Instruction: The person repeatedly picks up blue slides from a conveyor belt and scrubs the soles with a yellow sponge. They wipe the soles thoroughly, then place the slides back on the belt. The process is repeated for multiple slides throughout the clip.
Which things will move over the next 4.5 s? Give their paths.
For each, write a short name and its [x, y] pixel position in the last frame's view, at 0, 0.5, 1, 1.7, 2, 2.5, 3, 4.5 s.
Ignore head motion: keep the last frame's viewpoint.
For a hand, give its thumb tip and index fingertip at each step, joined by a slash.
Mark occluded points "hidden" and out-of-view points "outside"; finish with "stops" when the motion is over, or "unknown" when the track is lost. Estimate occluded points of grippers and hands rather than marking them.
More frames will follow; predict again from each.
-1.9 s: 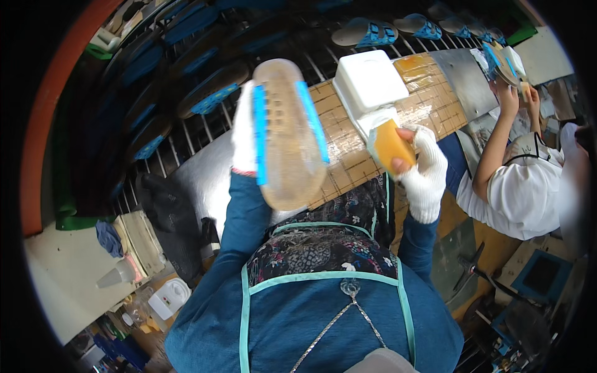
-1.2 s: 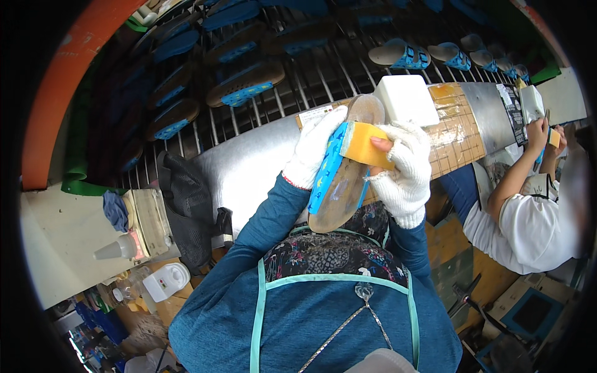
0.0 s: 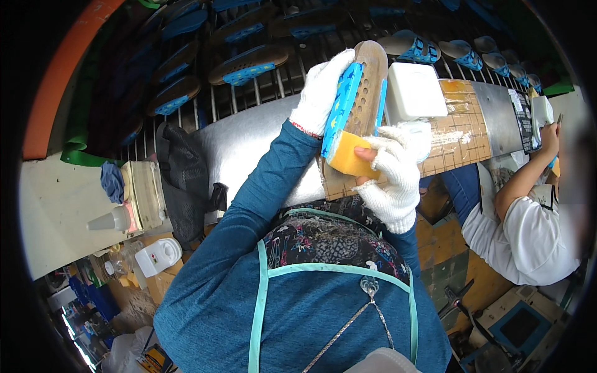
yellow sponge: [354, 155] [352, 160] [358, 154] [369, 141] [356, 152] [337, 155] [367, 152] [381, 158]
blue slide with brown sole: [357, 107] [340, 84] [311, 83] [300, 99] [289, 86] [308, 86] [316, 98] [316, 56]
left hand: [346, 59]/[359, 60] [305, 34]/[326, 41] [254, 50]/[281, 45] [247, 60]/[285, 48] [239, 49]/[264, 38] [249, 48]/[276, 37] [272, 53]/[310, 51] [313, 58]/[312, 57]
right hand: [362, 179]/[359, 150] [352, 185]/[360, 154] [355, 175]/[370, 146] [360, 160]/[379, 135] [350, 177]/[360, 149] [345, 180]/[345, 161] [369, 174]/[371, 148] [396, 166]/[382, 138]

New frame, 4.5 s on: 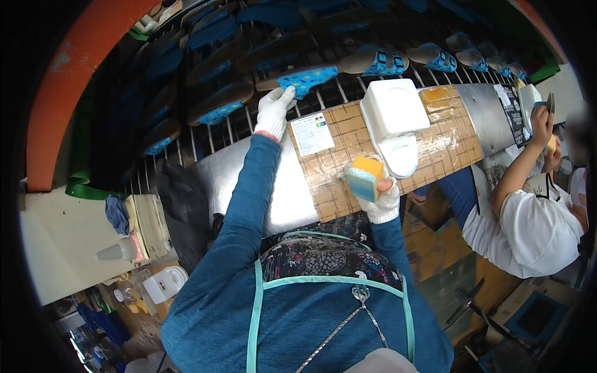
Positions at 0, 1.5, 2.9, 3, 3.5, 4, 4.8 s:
yellow sponge: [365, 177] [368, 196] [364, 145] [361, 142] [361, 140] [355, 154] [358, 169]
blue slide with brown sole: [375, 62] [304, 64] [334, 163] [334, 162] [336, 162] [345, 146] [351, 112]
left hand: [292, 86]/[292, 84] [298, 98]/[290, 102] [288, 151]/[327, 144] [288, 149]/[327, 142] [294, 147]/[330, 141] [297, 132]/[338, 130] [300, 102]/[344, 97]
right hand: [380, 184]/[365, 157] [377, 206]/[371, 179] [362, 174]/[372, 143] [359, 169]/[369, 138] [363, 168]/[366, 136] [362, 180]/[359, 150] [366, 190]/[369, 166]

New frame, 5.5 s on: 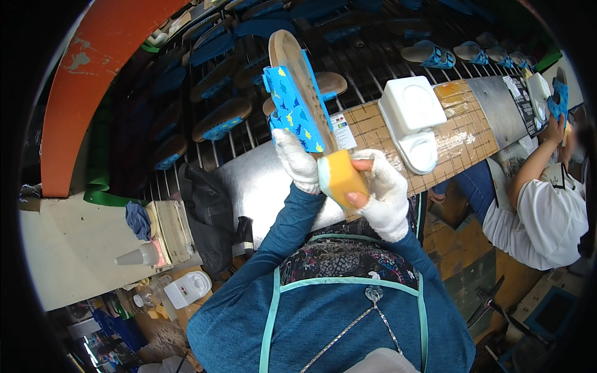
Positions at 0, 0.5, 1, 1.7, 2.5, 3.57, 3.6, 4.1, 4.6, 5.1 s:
yellow sponge: [342, 180] [352, 167] [360, 157] [353, 173] [434, 167] [380, 155] [380, 155] [397, 144] [392, 156] [381, 170]
blue slide with brown sole: [298, 98] [309, 101] [311, 101] [311, 97] [319, 126] [359, 181] [358, 181] [369, 170] [373, 160] [376, 133]
left hand: [266, 134]/[282, 107] [265, 126]/[294, 99] [267, 119]/[302, 91] [270, 109]/[302, 80] [249, 113]/[275, 96] [353, 125]/[364, 129] [354, 125]/[365, 130] [365, 118]/[375, 125] [372, 104]/[381, 118] [362, 79]/[373, 84]
right hand: [345, 193]/[352, 162] [346, 184]/[364, 161] [358, 177]/[371, 153] [355, 194]/[359, 171] [432, 178]/[440, 161] [387, 177]/[383, 149] [388, 178]/[384, 150] [399, 170]/[400, 140] [397, 178]/[395, 151] [389, 193]/[384, 168]

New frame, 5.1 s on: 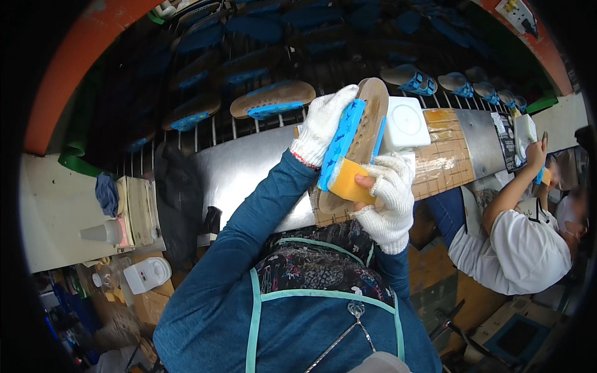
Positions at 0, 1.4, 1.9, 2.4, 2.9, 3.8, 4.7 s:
yellow sponge: [354, 182] [366, 164] [352, 174] [351, 185] [343, 182] [372, 174] [347, 187]
blue slide with brown sole: [354, 145] [356, 146] [355, 133] [342, 114] [315, 97] [306, 123] [295, 103]
left hand: [352, 89]/[361, 97] [357, 94]/[364, 102] [351, 81]/[359, 87] [328, 59]/[340, 68] [274, 62]/[296, 72] [252, 86]/[279, 75] [239, 66]/[264, 56]
right hand: [358, 206]/[357, 180] [366, 188]/[371, 159] [358, 197]/[357, 172] [352, 204]/[358, 176] [343, 204]/[352, 178] [364, 181]/[388, 168] [339, 207]/[351, 184]

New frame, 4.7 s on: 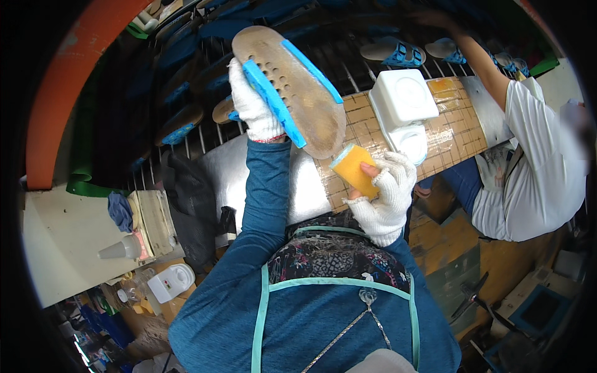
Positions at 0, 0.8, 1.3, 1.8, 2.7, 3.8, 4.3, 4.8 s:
yellow sponge: [355, 170] [345, 167] [384, 167] [381, 168] [381, 158] [368, 153] [396, 174] [421, 158]
blue slide with brown sole: [289, 91] [321, 108] [311, 35] [289, 57] stops
left hand: [227, 64]/[251, 50] [282, 71]/[301, 79] [300, 42]/[300, 44] [299, 67]/[288, 69] [190, 94]/[217, 12] [105, 102]/[108, 65] [87, 170]/[79, 138] [93, 187]/[92, 160]
right hand: [351, 191]/[360, 166] [350, 186]/[352, 165] [395, 174]/[383, 150] [394, 173]/[382, 151] [397, 165]/[377, 143] [388, 162]/[366, 129] [404, 193]/[407, 157] [412, 169]/[427, 159]

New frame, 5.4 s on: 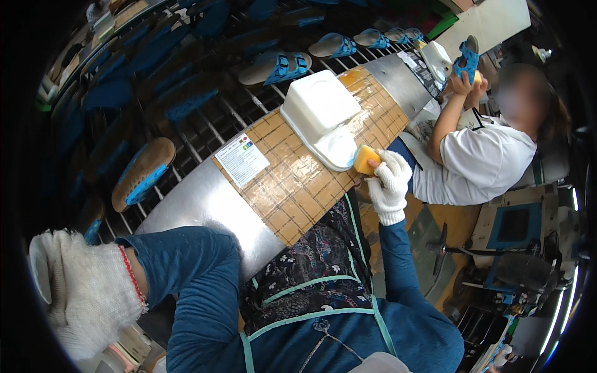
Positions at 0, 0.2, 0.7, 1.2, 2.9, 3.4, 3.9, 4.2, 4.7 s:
yellow sponge: [367, 159] [362, 163] [376, 160] [371, 150] [389, 177] [384, 178] [377, 176] stops
right hand: [374, 176]/[374, 166] [369, 176]/[370, 172] [384, 171]/[385, 154] [375, 152]/[378, 143] [401, 190]/[384, 168] [389, 194]/[381, 167] [374, 190]/[383, 167] [370, 192]/[384, 168] [364, 196]/[393, 180]

